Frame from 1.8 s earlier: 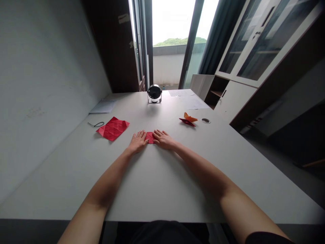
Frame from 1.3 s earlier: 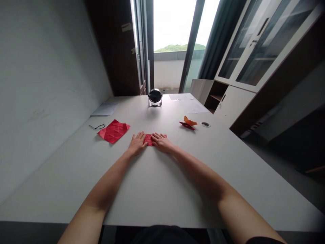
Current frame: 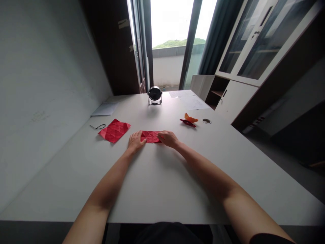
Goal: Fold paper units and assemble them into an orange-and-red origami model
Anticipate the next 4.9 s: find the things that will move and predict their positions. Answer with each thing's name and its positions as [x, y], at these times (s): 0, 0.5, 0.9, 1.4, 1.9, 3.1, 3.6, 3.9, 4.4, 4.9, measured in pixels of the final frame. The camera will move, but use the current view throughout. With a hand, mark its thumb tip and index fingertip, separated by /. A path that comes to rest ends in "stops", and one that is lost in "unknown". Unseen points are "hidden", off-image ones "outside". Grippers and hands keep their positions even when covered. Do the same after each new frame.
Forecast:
red folded origami paper: [151, 136] [154, 135] [157, 138] [156, 138] [156, 137] [154, 137] [151, 137] [150, 138] [152, 141] [155, 142]
left hand: [146, 139]/[142, 131] [148, 139]/[148, 130] [155, 147]/[156, 137] unknown
right hand: [158, 136]/[158, 139] [157, 139]/[153, 137] [158, 138]/[154, 134] [156, 140]/[153, 134] [161, 135]/[162, 131] [160, 134]/[158, 127] [156, 135]/[154, 132] [156, 139]/[155, 139] [156, 137]/[157, 139] [158, 139]/[156, 135]

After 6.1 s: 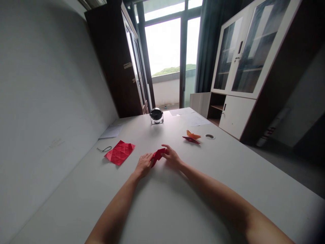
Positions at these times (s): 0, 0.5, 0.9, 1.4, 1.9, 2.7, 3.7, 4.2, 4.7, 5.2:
red folded origami paper: [158, 155] [159, 157] [154, 155] [155, 157] [158, 155] [157, 162] [160, 162] stops
left hand: [153, 159]/[155, 154] [154, 155]/[155, 151] [149, 152]/[156, 153] [153, 155]/[154, 153] [154, 158]/[155, 153] [157, 167]/[158, 159] [155, 163]/[154, 164] [153, 163]/[157, 160] [155, 165]/[160, 159] [157, 164]/[159, 158]
right hand: [162, 154]/[161, 146] [162, 156]/[159, 151] [163, 159]/[155, 153] [163, 158]/[157, 155] [165, 155]/[161, 155] [164, 163]/[158, 160] [163, 158]/[165, 160] [164, 158]/[164, 158] [161, 162]/[163, 158] [166, 156]/[167, 155]

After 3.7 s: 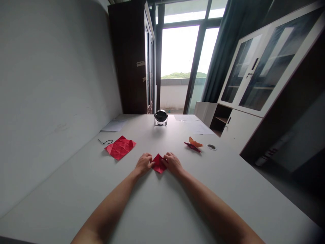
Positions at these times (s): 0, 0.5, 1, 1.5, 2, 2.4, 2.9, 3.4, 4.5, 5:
red folded origami paper: [159, 163] [159, 164] [160, 165] [160, 164] [160, 164] [159, 163] [161, 159] [160, 161] [159, 152] [157, 157]
left hand: [155, 163]/[153, 164] [152, 164]/[157, 161] [153, 166]/[159, 160] [156, 164]/[159, 159] [155, 164]/[158, 159] [154, 163]/[157, 155] [154, 162]/[155, 156] [156, 158]/[152, 149] [153, 156]/[152, 158] unknown
right hand: [162, 160]/[164, 162] [164, 160]/[163, 160] [160, 163]/[163, 160] [165, 159]/[166, 158] [163, 160]/[165, 160] [164, 159]/[164, 160] [167, 153]/[168, 156] [164, 156]/[166, 157] [163, 157]/[162, 156] [165, 157]/[161, 157]

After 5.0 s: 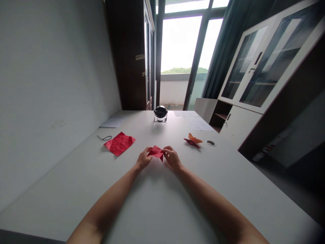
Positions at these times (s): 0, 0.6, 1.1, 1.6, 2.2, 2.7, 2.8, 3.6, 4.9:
right hand: [164, 153]/[160, 152] [162, 154]/[162, 158] [160, 156]/[163, 155] [161, 155]/[163, 152] [162, 155]/[163, 153] [167, 153]/[165, 154] [165, 154]/[162, 154] [162, 156]/[160, 155] [158, 157]/[157, 150]

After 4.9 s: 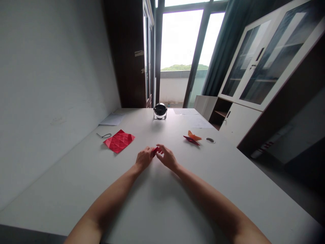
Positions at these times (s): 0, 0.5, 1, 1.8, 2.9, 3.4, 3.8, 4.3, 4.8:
red folded origami paper: [154, 152] [155, 154] [153, 154] [162, 154] [157, 151] [155, 155] [156, 156] [158, 156] [153, 153]
left hand: [155, 152]/[155, 149] [154, 150]/[156, 144] [151, 152]/[154, 145] [160, 158]/[161, 147] [153, 149]/[155, 147] [155, 150]/[155, 152] [154, 150]/[154, 152] [155, 150]/[153, 154] [151, 146]/[150, 151]
right hand: [158, 154]/[156, 147] [158, 152]/[159, 152] [156, 155]/[155, 155] [163, 152]/[162, 150] [160, 151]/[160, 151] [158, 154]/[157, 150] [159, 153]/[160, 157] [159, 151]/[162, 155] [162, 152]/[161, 149]

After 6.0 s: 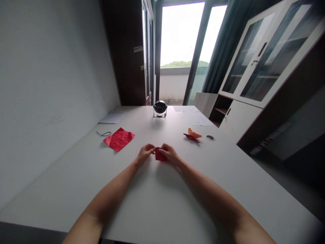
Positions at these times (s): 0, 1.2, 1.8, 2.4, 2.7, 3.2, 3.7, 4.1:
left hand: [156, 149]/[155, 149] [157, 149]/[156, 149] [156, 149]/[155, 149] [158, 151]/[157, 152] [157, 150]/[157, 151] [156, 150]/[157, 152] [157, 151]/[157, 155] [157, 152]/[156, 157]

